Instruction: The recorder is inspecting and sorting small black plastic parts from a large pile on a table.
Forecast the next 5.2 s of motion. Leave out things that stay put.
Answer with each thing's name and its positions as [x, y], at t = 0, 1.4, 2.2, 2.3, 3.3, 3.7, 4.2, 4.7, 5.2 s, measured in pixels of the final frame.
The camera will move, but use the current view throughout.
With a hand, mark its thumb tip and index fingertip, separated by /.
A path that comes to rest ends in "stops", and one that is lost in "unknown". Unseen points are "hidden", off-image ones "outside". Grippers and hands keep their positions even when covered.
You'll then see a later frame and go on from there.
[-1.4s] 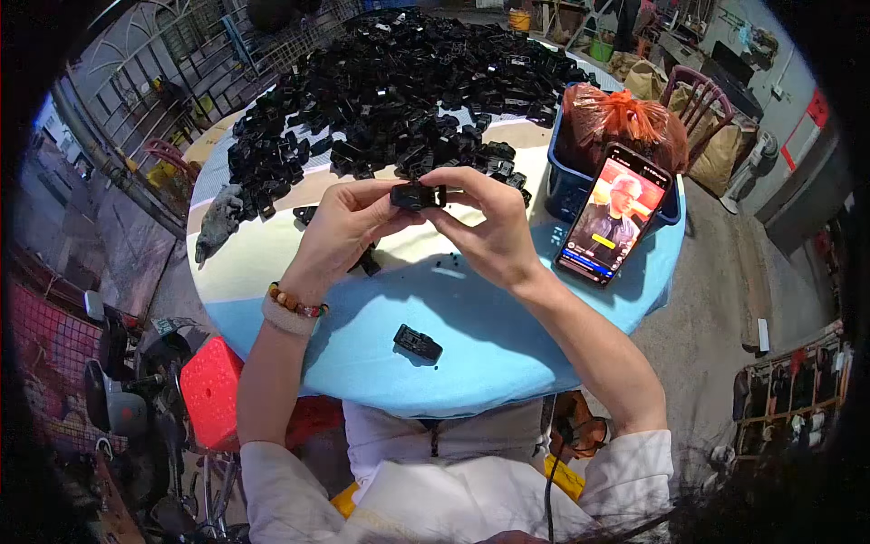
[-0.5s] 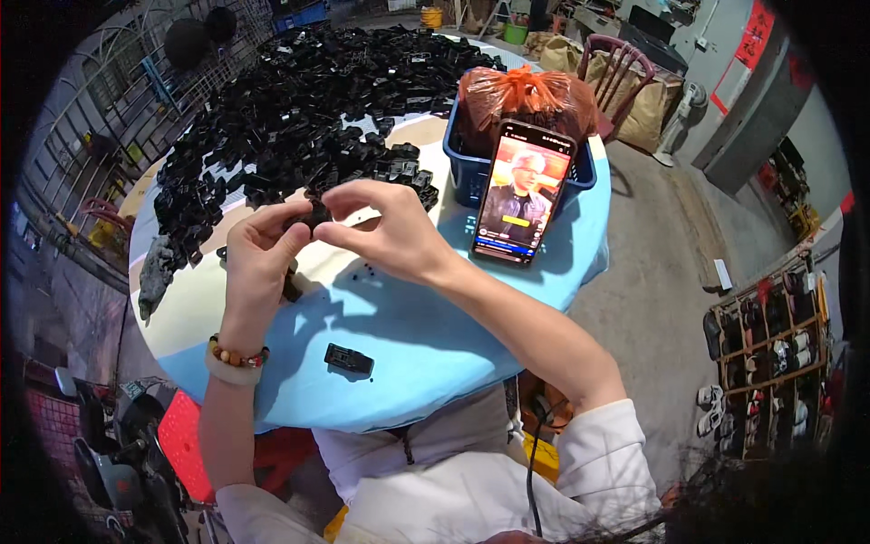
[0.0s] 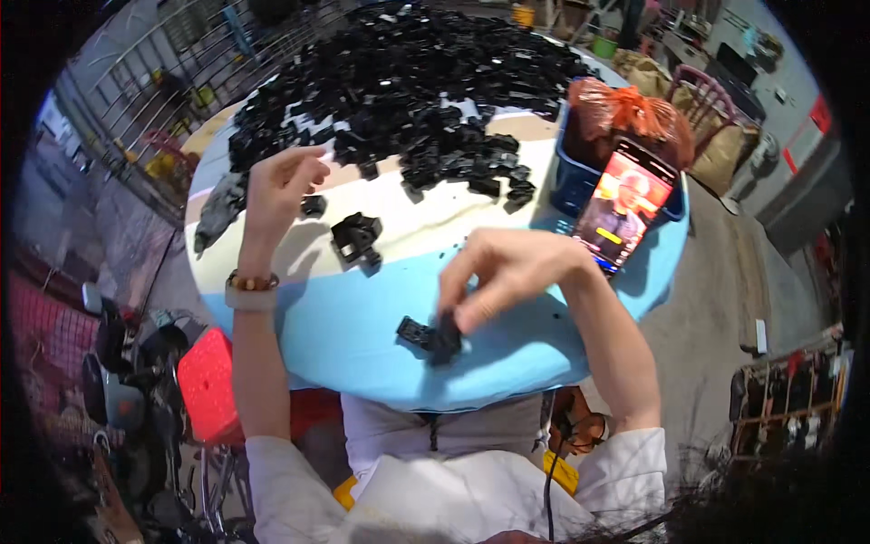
black plastic part: [444, 340] [439, 444] hidden hidden hidden hidden hidden hidden hidden
black plastic part: [416, 335] [439, 419] hidden hidden hidden hidden hidden hidden hidden
black plastic part: [352, 237] [376, 200] [370, 183] [371, 184] [396, 184] [393, 180] [399, 194] [381, 203] hidden
black plastic part: [364, 226] [364, 226] [391, 202] [393, 200] [409, 170] hidden hidden hidden hidden
left hand: [319, 160]/[328, 155] [377, 215]/[382, 193] [364, 194]/[369, 166] [364, 193]/[370, 166] [394, 211]/[397, 173] [394, 213]/[395, 175] [410, 226]/[405, 183] [379, 225]/[389, 202] [461, 426]/[485, 421]
right hand: [461, 331]/[444, 323] [458, 439]/[431, 425] [416, 208]/[407, 190] [416, 207]/[408, 192] [404, 189]/[406, 170] [401, 193]/[404, 177] [394, 205]/[406, 180] [455, 134]/[442, 155] [427, 195]/[411, 178]

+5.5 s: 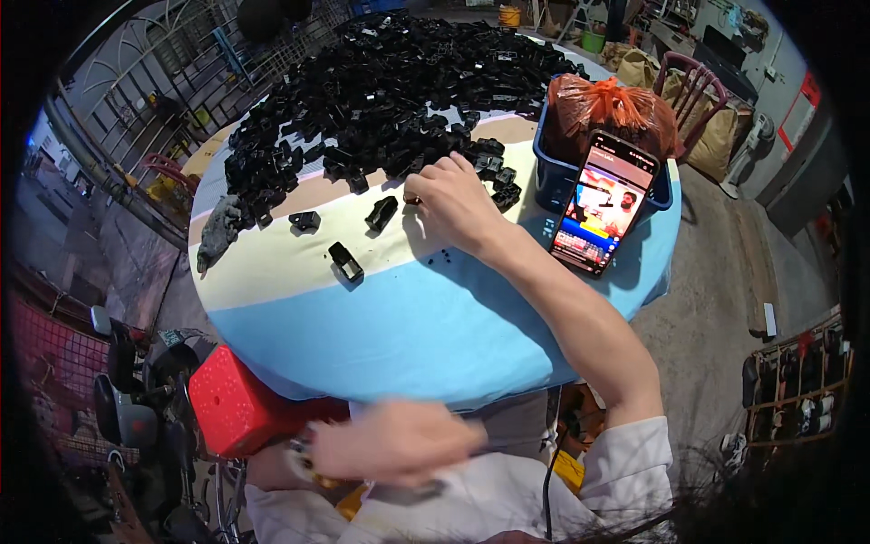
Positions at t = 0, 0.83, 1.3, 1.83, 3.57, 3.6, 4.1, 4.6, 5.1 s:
black plastic part: hidden hidden hidden hidden [411, 190] [406, 196] [412, 208] [406, 213] hidden
left hand: [448, 437]/[459, 422] [374, 223]/[392, 205] [371, 203]/[389, 196] [474, 481]/[502, 468] [416, 240]/[400, 202] [415, 239]/[394, 193] [402, 217]/[401, 196] [395, 218]/[389, 184] [358, 220]/[352, 204]
right hand: [428, 207]/[412, 193] [394, 232]/[378, 213] [392, 230]/[379, 192] [429, 204]/[431, 184] [416, 202]/[403, 180] [414, 207]/[403, 179] [418, 224]/[396, 195] [415, 221]/[405, 191] [420, 380]/[405, 360]

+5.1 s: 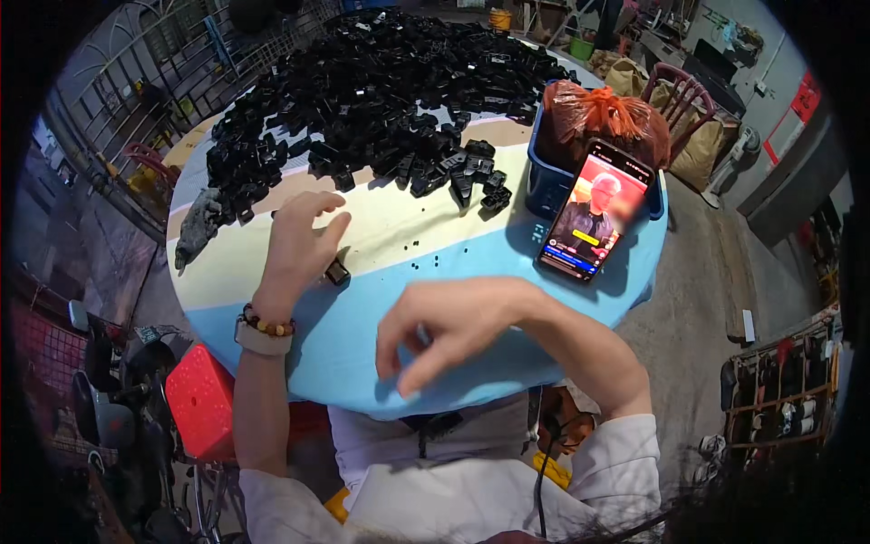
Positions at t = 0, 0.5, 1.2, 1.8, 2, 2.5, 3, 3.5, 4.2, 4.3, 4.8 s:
black plastic part: [336, 272] [349, 247] [352, 189] [406, 195] hidden hidden hidden hidden hidden hidden hidden
black plastic part: hidden hidden [400, 261] [401, 296] [398, 313] [398, 268] [408, 181] [398, 188] [383, 206] stops
black plastic part: hidden hidden hidden [435, 201] [425, 239] stops
left hand: [343, 218]/[336, 202] [369, 256]/[358, 232] [377, 186]/[369, 178] [412, 197]/[410, 191] [381, 174]/[393, 151] [374, 194]/[378, 185] [386, 191]/[409, 202] [393, 200]/[402, 183] [401, 196]/[415, 190] [401, 196]/[418, 193] [374, 198]/[381, 226]
right hand: [408, 387]/[391, 365] [445, 205]/[448, 196] [416, 276]/[387, 248] [418, 307]/[390, 289] [419, 321]/[389, 302] [411, 285]/[383, 255] [406, 207]/[414, 176] [405, 216]/[406, 182] [409, 219]/[403, 196] [410, 220]/[405, 198] [399, 225]/[388, 197]

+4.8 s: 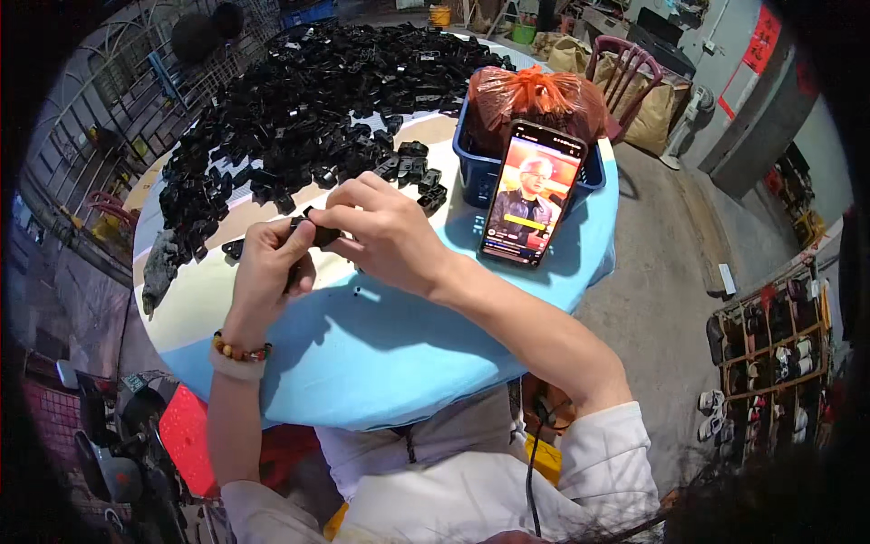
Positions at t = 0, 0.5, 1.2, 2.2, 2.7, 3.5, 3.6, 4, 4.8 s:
black plastic part: [317, 231] [342, 376] [336, 372] stops
black plastic part: [358, 252] [358, 252] [358, 238] [327, 280] [332, 275] [330, 282] [332, 282] [322, 289] [314, 256]
black plastic part: hidden [276, 237] hidden hidden hidden hidden hidden hidden [267, 268]
left hand: [306, 220]/[319, 246] [276, 234]/[276, 193] [307, 220]/[296, 204] [306, 299]/[307, 258] [326, 294]/[325, 268] [317, 277]/[315, 270] [311, 270]/[304, 274] [314, 281]/[305, 279] [302, 266]/[301, 258]
right hand: [334, 242]/[317, 218] [367, 387]/[342, 364] [364, 245]/[365, 221] [341, 294]/[339, 272] [348, 285]/[340, 266] [347, 292]/[337, 274] [345, 293]/[338, 277] [340, 297]/[337, 281] [317, 277]/[323, 263]

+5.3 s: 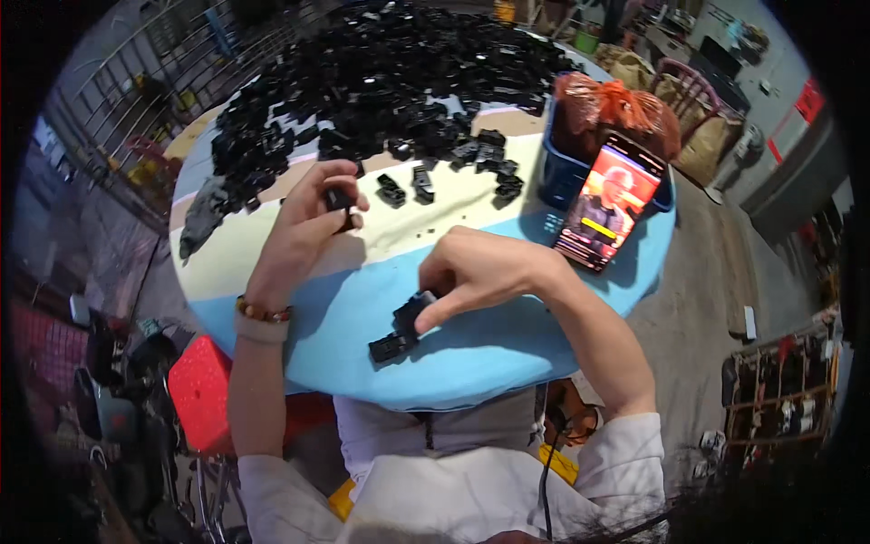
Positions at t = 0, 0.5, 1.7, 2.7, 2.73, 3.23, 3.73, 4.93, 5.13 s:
black plastic part: [340, 207] [358, 187] [374, 177] hidden hidden hidden hidden hidden hidden
black plastic part: [423, 185] [423, 185] [423, 185] [423, 185] [423, 185] [423, 185] [430, 191] [500, 119] [485, 119]
left hand: [351, 216]/[360, 165] [368, 202]/[364, 168] [374, 197]/[373, 153] [384, 331]/[370, 271] [391, 344]/[371, 278] [468, 404]/[487, 392] [471, 408]/[486, 388] [521, 202]/[522, 179] [457, 191]/[465, 161]
right hand: [425, 319]/[450, 300] [401, 207]/[388, 192] [389, 198]/[389, 172] [416, 170]/[419, 161] [416, 167]/[419, 158] [448, 151]/[445, 147] [427, 202]/[419, 184] [496, 134]/[503, 88] [468, 138]/[490, 94]

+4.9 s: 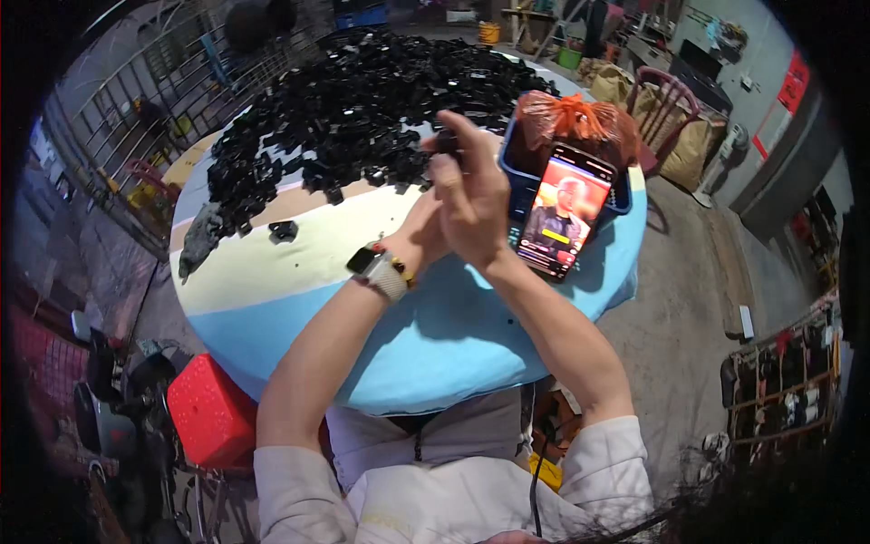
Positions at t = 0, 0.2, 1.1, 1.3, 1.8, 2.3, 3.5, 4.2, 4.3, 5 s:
black plastic part: [446, 143] [437, 144] [377, 191] [375, 201] [371, 206] [387, 391] hidden hidden hidden hidden
small black plastic part: [283, 231] [283, 231] [283, 231] [283, 231] [283, 231] [290, 228] [357, 207] [371, 205] stops
black plastic part: hidden hidden hidden hidden hidden hidden [415, 196] [404, 190] [405, 189] [385, 187]
left hand: [485, 218]/[487, 196] [425, 211]/[433, 183] [370, 202]/[364, 173] [385, 215]/[376, 174] [374, 221]/[355, 211] [307, 223]/[302, 207] [361, 214]/[364, 188] [371, 217]/[369, 184] [372, 216]/[369, 184] [378, 221]/[367, 181]
right hand: [447, 157]/[452, 114] [426, 162]/[445, 120] [383, 219]/[381, 173] [384, 229]/[373, 183] [380, 224]/[366, 202] [408, 400]/[381, 390] [418, 210]/[417, 183] [396, 203]/[389, 180] stops

